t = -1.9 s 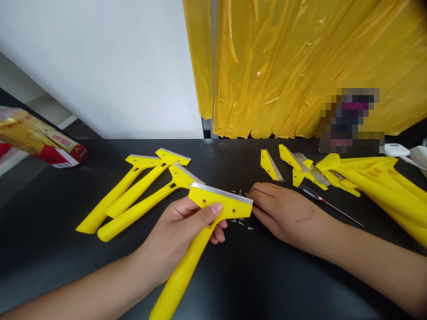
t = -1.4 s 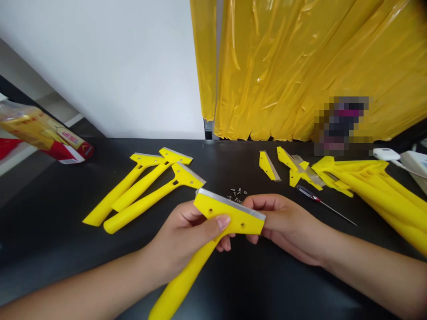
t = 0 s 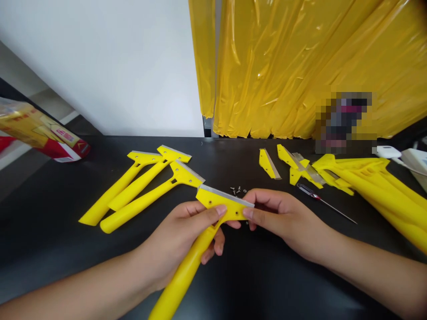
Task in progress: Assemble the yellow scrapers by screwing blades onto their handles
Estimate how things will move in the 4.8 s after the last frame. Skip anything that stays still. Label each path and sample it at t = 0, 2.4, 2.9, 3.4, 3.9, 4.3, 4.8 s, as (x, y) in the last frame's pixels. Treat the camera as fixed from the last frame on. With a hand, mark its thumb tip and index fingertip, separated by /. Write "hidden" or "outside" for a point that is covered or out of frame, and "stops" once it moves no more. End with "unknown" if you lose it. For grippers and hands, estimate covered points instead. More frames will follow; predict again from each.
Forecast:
yellow scraper with blade: (202, 243) (200, 242) (196, 232) stops
small dark-handled screwdriver: (320, 199) hidden (270, 188) (261, 187) (261, 186) (265, 186) (272, 198)
small silver screw: hidden hidden hidden hidden hidden (239, 186) (233, 194)
left hand: (229, 202)/(240, 222) (227, 208)/(229, 233) (219, 198)/(222, 221) (216, 194)/(219, 217) (216, 194)/(218, 216) (216, 194)/(217, 215) (219, 197)/(220, 221)

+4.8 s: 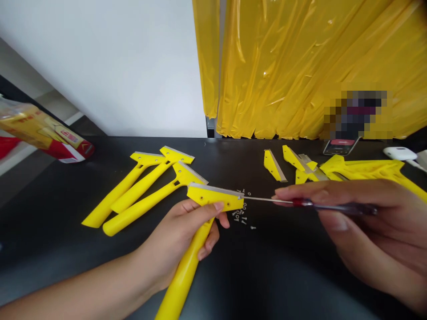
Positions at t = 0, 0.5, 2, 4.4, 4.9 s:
yellow scraper with blade: (198, 240) (201, 243) (205, 254) stops
small dark-handled screwdriver: (280, 202) (291, 220) (287, 232) (294, 249) (283, 252)
small silver screw: (239, 198) (231, 209) (243, 226) (246, 232) (243, 228)
left hand: (224, 201)/(225, 226) (228, 203)/(228, 230) (235, 217)/(236, 246) stops

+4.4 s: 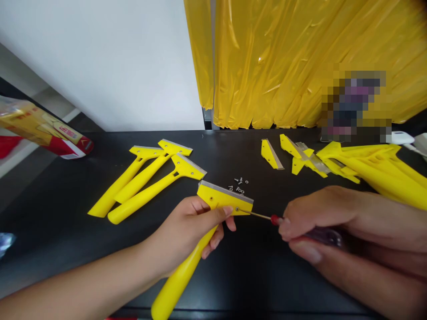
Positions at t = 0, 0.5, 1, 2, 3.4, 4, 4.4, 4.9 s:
yellow scraper with blade: (204, 240) (203, 238) (202, 238) (201, 227) (227, 256) (226, 251) (227, 262) (228, 262)
small dark-handled screwdriver: (280, 221) (271, 226) (281, 201) (294, 168) hidden (285, 221) hidden hidden
small silver screw: (238, 210) (236, 208) (234, 199) (232, 188) (274, 251) (270, 243) (278, 262) (277, 263)
left hand: (234, 206)/(234, 230) (233, 204)/(233, 229) (232, 203)/(231, 228) (214, 186)/(222, 190) (251, 231)/(258, 248) (247, 225)/(253, 240) (254, 240)/(258, 254) (256, 238)/(257, 253)

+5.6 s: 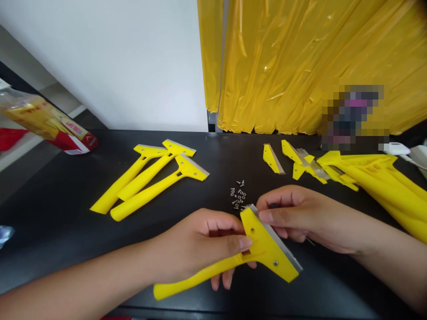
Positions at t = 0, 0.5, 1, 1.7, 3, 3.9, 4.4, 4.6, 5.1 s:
yellow scraper with blade: (230, 261) (232, 272) (231, 269) (231, 266) (227, 256) (204, 205) stops
small dark-handled screwdriver: hidden hidden hidden hidden (269, 212) (269, 175) stops
small silver screw: (276, 263) (275, 285) (271, 280) (270, 275) (271, 249) (232, 175) (231, 175) stops
left hand: (259, 242)/(257, 260) (261, 257)/(256, 279) (261, 253)/(254, 281) (261, 251)/(254, 275) (248, 222)/(249, 231) (212, 175)/(210, 174) (216, 177)/(209, 177) (218, 178)/(211, 179) (216, 177)/(211, 175)
right hand: (256, 220)/(266, 231) (253, 237)/(258, 245) (255, 243)/(263, 251) (256, 231)/(268, 248) (248, 213)/(262, 232) (274, 164)/(270, 173) (271, 169)/(269, 175) stops

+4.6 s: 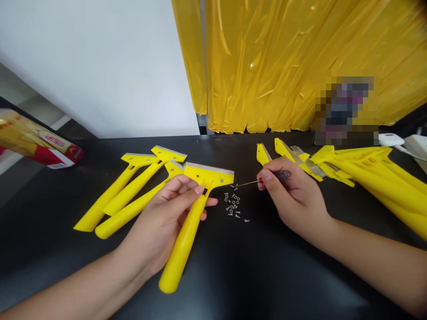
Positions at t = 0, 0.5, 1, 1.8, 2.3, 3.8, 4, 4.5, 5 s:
yellow scraper with blade: (194, 214) (193, 215) (205, 236) (208, 242) (208, 242) (207, 251) (208, 252) (206, 253) (203, 250)
small dark-handled screwdriver: (264, 180) (260, 179) (285, 193) (277, 198) (281, 195) (258, 225) (259, 225) (255, 227) (258, 236)
small silver screw: (222, 180) (221, 179) (241, 205) (249, 216) (248, 215) (244, 224) (245, 224) (241, 223) (241, 222)
small silver screw: (236, 187) (229, 185) (228, 193) (220, 199) (223, 199) (218, 213) (218, 214) (220, 213) (217, 210)
left hand: (207, 186)/(201, 188) (206, 186)/(201, 183) (225, 203)/(224, 206) (228, 211)/(231, 213) (228, 212)/(229, 212) (233, 222)/(228, 219) (234, 223)/(227, 218) (233, 223)/(223, 217) (232, 220)/(221, 215)
right hand: (262, 174)/(261, 179) (260, 173)/(259, 178) (291, 195)/(291, 192) (284, 199)/(282, 199) (286, 200)/(284, 193) (264, 251)/(250, 249) (265, 251)/(247, 230) (274, 248)/(254, 245) (260, 259)/(239, 245)

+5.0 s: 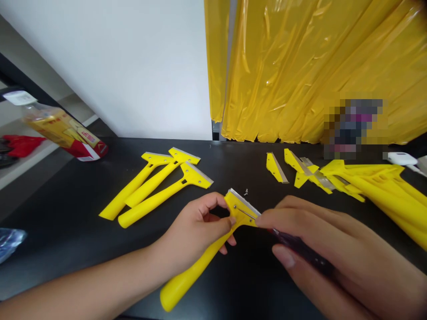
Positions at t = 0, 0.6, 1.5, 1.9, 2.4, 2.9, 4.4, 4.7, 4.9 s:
yellow scraper with blade: (218, 244) (218, 245) (218, 245) (219, 246) (219, 246) (220, 250) (167, 195) (158, 213) (158, 213)
small dark-handled screwdriver: (274, 231) (274, 223) (271, 219) (271, 217) (269, 218) (275, 234) (361, 151) (333, 179) (291, 221)
yellow scraper handle without blade: (372, 191) (372, 191) (372, 191) (372, 191) (372, 191) (372, 191) (398, 212) (330, 189) (256, 235)
left hand: (245, 220)/(234, 215) (242, 219)/(234, 213) (242, 219)/(233, 213) (243, 219)/(235, 214) (242, 219)/(235, 214) (245, 223)/(241, 219) (208, 186)/(205, 168) (229, 201)/(229, 180) (244, 218)/(266, 211)
right hand: (275, 252)/(257, 237) (291, 240)/(275, 230) (291, 244)/(282, 228) (298, 253)/(284, 227) (301, 235)/(275, 233) (284, 261)/(285, 259) (357, 176)/(365, 173) (330, 197)/(312, 194) (266, 235)/(259, 243)

